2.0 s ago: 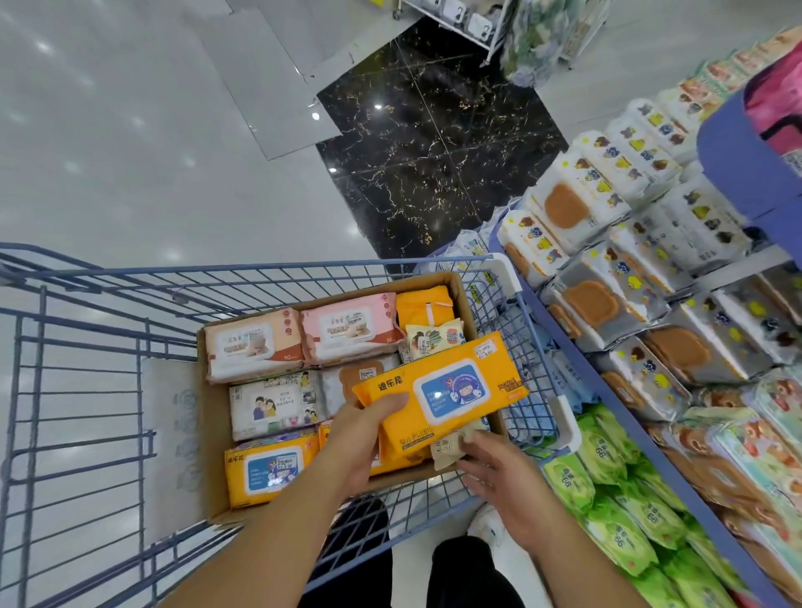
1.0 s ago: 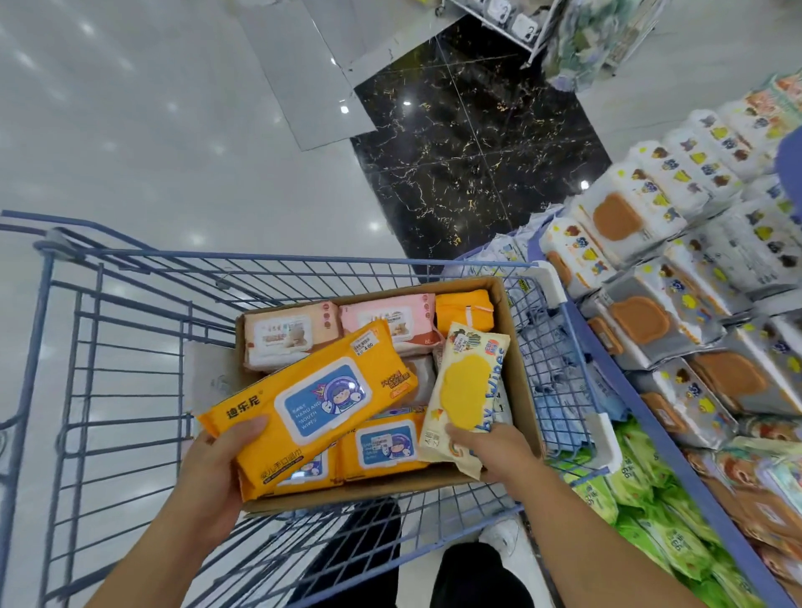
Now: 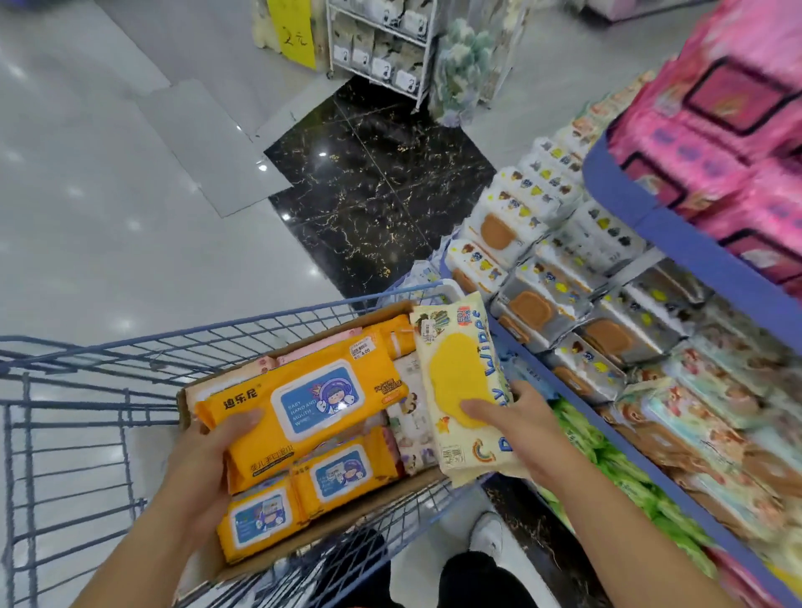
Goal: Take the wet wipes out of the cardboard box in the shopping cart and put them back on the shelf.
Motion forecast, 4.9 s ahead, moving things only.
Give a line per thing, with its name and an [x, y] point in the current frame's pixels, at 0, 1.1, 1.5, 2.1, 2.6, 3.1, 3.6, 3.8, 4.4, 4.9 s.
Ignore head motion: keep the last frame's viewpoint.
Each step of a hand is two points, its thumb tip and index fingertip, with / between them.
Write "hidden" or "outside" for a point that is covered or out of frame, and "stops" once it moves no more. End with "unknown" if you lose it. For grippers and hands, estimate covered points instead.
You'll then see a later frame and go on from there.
large orange wet wipes pack: [305, 404] outside outside outside outside outside outside outside outside outside
cream and yellow baby wipes pack: [461, 386] hidden hidden outside outside outside outside stops

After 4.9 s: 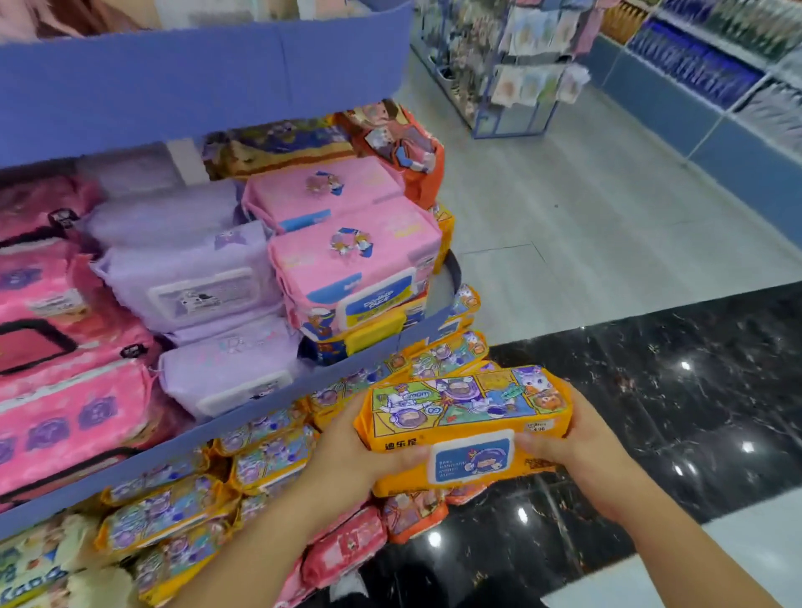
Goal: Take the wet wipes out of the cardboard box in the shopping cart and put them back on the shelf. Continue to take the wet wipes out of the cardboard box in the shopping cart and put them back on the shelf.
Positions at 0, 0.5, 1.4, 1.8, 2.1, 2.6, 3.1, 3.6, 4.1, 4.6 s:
large orange wet wipes pack: [466, 426] [497, 354] [461, 343] [463, 346] [463, 346] [463, 346] hidden hidden hidden hidden
left hand: [433, 458]/[406, 400] [490, 367]/[458, 340] [457, 341]/[424, 337] [487, 354]/[453, 363] [468, 459]/[435, 447] outside unknown
right hand: [516, 442]/[526, 384] [537, 355]/[527, 319] [496, 334]/[489, 318] [515, 328]/[503, 319] [504, 399]/[478, 380] outside unknown

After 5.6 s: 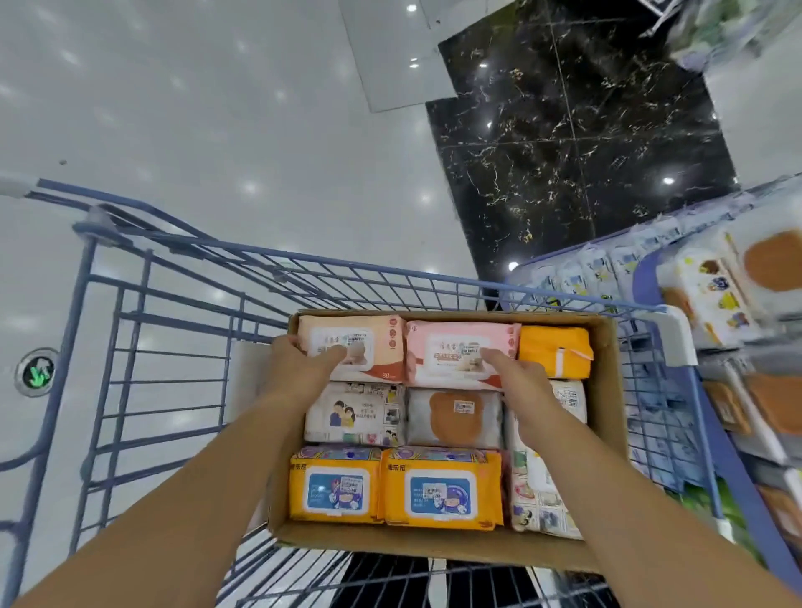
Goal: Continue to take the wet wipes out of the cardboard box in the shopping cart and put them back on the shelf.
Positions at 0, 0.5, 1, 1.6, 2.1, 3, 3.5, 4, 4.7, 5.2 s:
peach wet wipes pack: [352, 347] [352, 354] [365, 359] [391, 354] outside hidden hidden hidden hidden hidden
pink wet wipes pack: [461, 355] [467, 361] [479, 353] [554, 394] outside hidden hidden hidden hidden hidden
left hand: [350, 342]/[309, 342] [335, 355]/[327, 360] [354, 354]/[340, 367] [372, 350]/[370, 346] outside unknown
right hand: [481, 347]/[491, 360] [484, 352]/[489, 360] [465, 349]/[486, 350] [560, 409]/[570, 394] outside unknown

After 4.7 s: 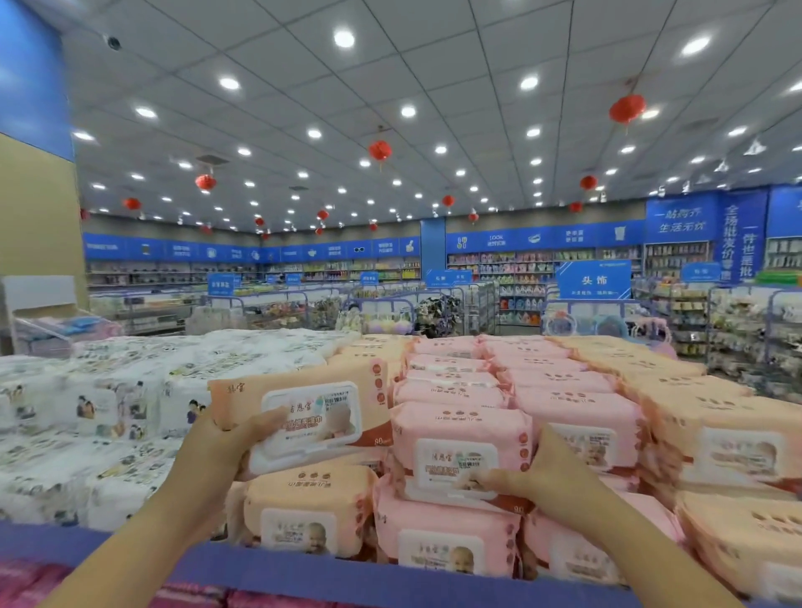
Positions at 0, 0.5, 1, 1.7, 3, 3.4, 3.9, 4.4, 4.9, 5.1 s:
peach wet wipes pack: [305, 414] [282, 424] [289, 419] [301, 439] [269, 447] stops
pink wet wipes pack: [461, 454] [449, 454] [429, 455] stops
left hand: [295, 418]/[285, 406] [278, 426]/[248, 401] [275, 423]/[280, 371] [276, 438]/[271, 404] unknown
right hand: [470, 482]/[486, 438] [467, 469]/[496, 403] [308, 447]/[327, 373] [313, 455]/[345, 403] outside unknown

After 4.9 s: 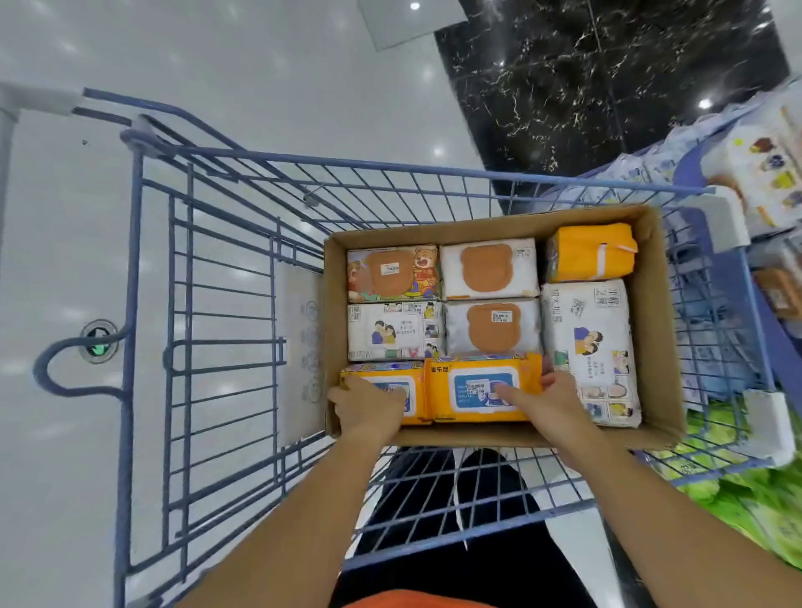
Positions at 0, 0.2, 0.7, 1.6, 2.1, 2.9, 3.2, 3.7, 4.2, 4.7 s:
small orange wet wipes pack: [386, 391] [394, 389] [411, 392] [775, 450] hidden hidden hidden hidden outside outside
small orange wet wipes pack: [485, 387] [491, 381] [521, 392] outside hidden hidden hidden hidden outside outside
left hand: [399, 393]/[357, 383] [405, 384]/[364, 390] [424, 399]/[382, 389] [786, 465]/[756, 428] unknown
right hand: [490, 383]/[518, 380] [493, 374]/[503, 376] [520, 391]/[533, 374] outside unknown

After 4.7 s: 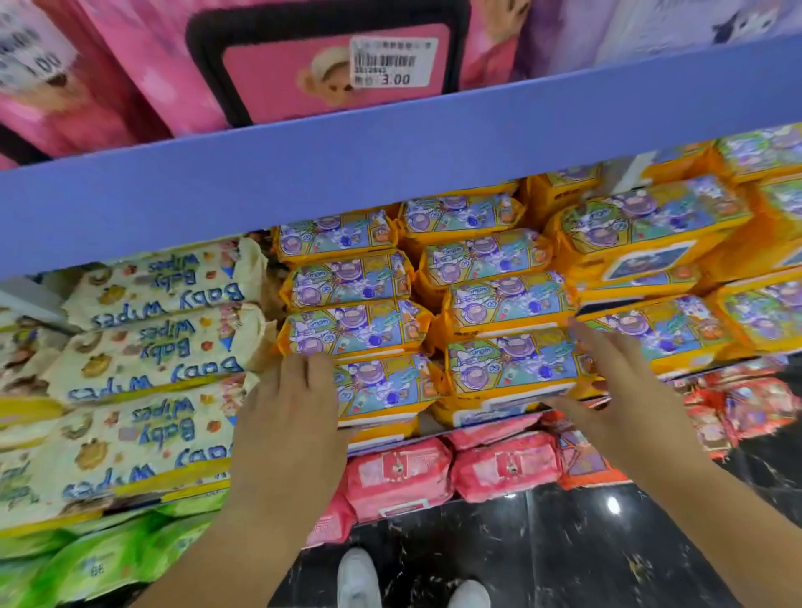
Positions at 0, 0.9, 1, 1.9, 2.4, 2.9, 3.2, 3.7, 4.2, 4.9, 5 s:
small orange wet wipes pack: [376, 391] [357, 391] [360, 403] [360, 403] hidden hidden hidden hidden hidden hidden hidden
left hand: [348, 453]/[314, 386] [388, 412]/[384, 380] [391, 392]/[373, 353] unknown
right hand: [544, 404]/[565, 321] [497, 383]/[493, 359] [497, 379]/[496, 355] unknown

